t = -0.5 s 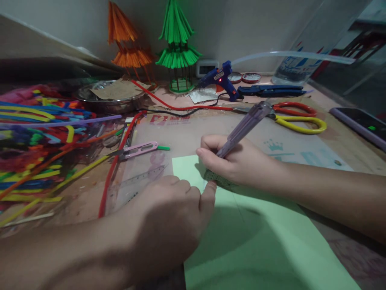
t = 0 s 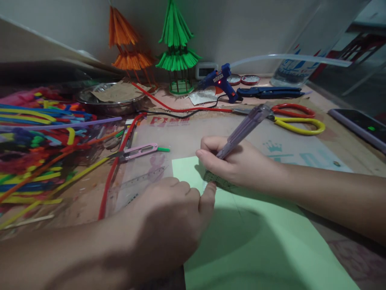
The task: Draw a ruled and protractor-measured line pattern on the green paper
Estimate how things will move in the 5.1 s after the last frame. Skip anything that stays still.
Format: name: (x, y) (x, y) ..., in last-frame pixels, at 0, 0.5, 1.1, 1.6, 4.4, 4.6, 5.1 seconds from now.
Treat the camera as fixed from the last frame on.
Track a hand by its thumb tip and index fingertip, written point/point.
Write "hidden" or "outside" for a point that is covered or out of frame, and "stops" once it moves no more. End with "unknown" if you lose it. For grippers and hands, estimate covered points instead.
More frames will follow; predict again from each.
purple mechanical pencil: (241, 135) (241, 134) (271, 135) (262, 192) (236, 162) (240, 158) (244, 168)
clear protractor: (220, 181) (220, 181) (223, 185) (220, 178) (223, 130) (225, 127) (224, 127)
left hand: (188, 208)/(207, 190) (189, 210)/(207, 192) (164, 156)/(162, 164) (140, 194)/(141, 176) (179, 190)/(185, 175) (167, 148)/(180, 139) (168, 151)/(178, 148)
right hand: (195, 153)/(215, 165) (196, 153)/(216, 164) (204, 151)/(210, 164) (242, 183)/(240, 179) (227, 150)/(221, 142) (226, 149)/(221, 140) (228, 160)/(222, 155)

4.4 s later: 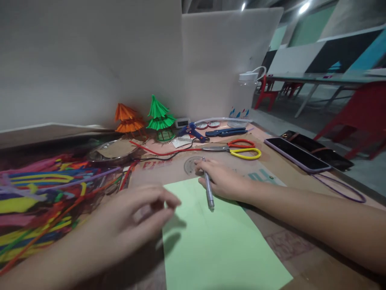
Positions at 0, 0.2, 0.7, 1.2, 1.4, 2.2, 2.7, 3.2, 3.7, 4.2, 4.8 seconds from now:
purple mechanical pencil: (208, 188) (210, 184) (211, 192) (211, 191) (211, 192) (210, 191) (211, 185) (209, 194) (207, 188) (211, 180) (225, 210)
clear triangular ruler: hidden hidden hidden hidden hidden (155, 184) (157, 187) (157, 191) (177, 213) (184, 213) (188, 211)
left hand: (162, 215)/(168, 205) (155, 186)/(165, 177) (156, 188)/(164, 184) (178, 218)/(175, 201) (175, 217)/(176, 206) (157, 197)/(160, 190) (155, 196)/(164, 179) (153, 205)/(146, 199) (171, 197)/(180, 195) (183, 228)/(187, 220) (174, 229)/(188, 221)
right hand: (200, 180)/(196, 174) (200, 179)/(196, 172) (200, 187)/(196, 184) (200, 186)/(195, 182) (198, 188)/(194, 182) (198, 189)/(195, 181) (200, 187)/(198, 177) (204, 190)/(200, 182) (205, 180)/(202, 178) (203, 176)/(203, 172) (206, 198)/(209, 198)

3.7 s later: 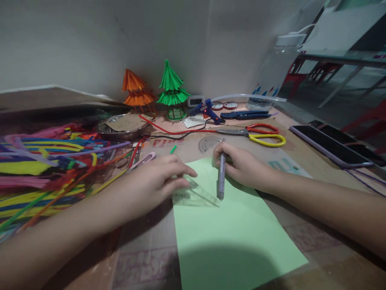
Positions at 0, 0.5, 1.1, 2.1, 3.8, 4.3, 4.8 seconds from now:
purple mechanical pencil: (221, 172) (229, 164) (244, 196) (252, 215) (257, 221) stops
clear triangular ruler: (193, 194) (199, 194) (207, 194) stops
left hand: (185, 176)/(193, 176) (197, 208)/(200, 201) (188, 209)/(201, 202) (188, 205)/(207, 197) (183, 210)/(206, 201) (185, 208)/(205, 200) (186, 209)/(205, 201)
right hand: (220, 164)/(217, 161) (220, 158)/(220, 155) (223, 182)/(226, 182) (225, 197)/(226, 199) (234, 206)/(228, 213) stops

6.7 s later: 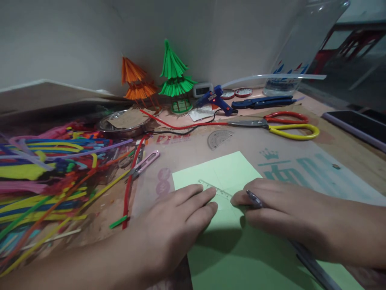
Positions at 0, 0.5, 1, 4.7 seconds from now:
left hand: (189, 223)/(215, 207) (190, 223)/(215, 207) (190, 225)/(215, 207) (198, 236)/(223, 207)

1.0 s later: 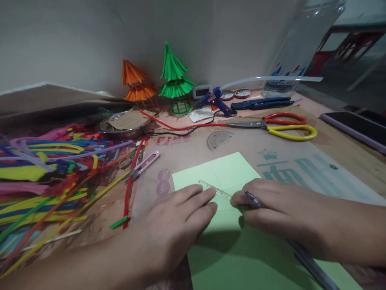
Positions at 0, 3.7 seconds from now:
left hand: (190, 225)/(215, 207) (198, 236)/(223, 207)

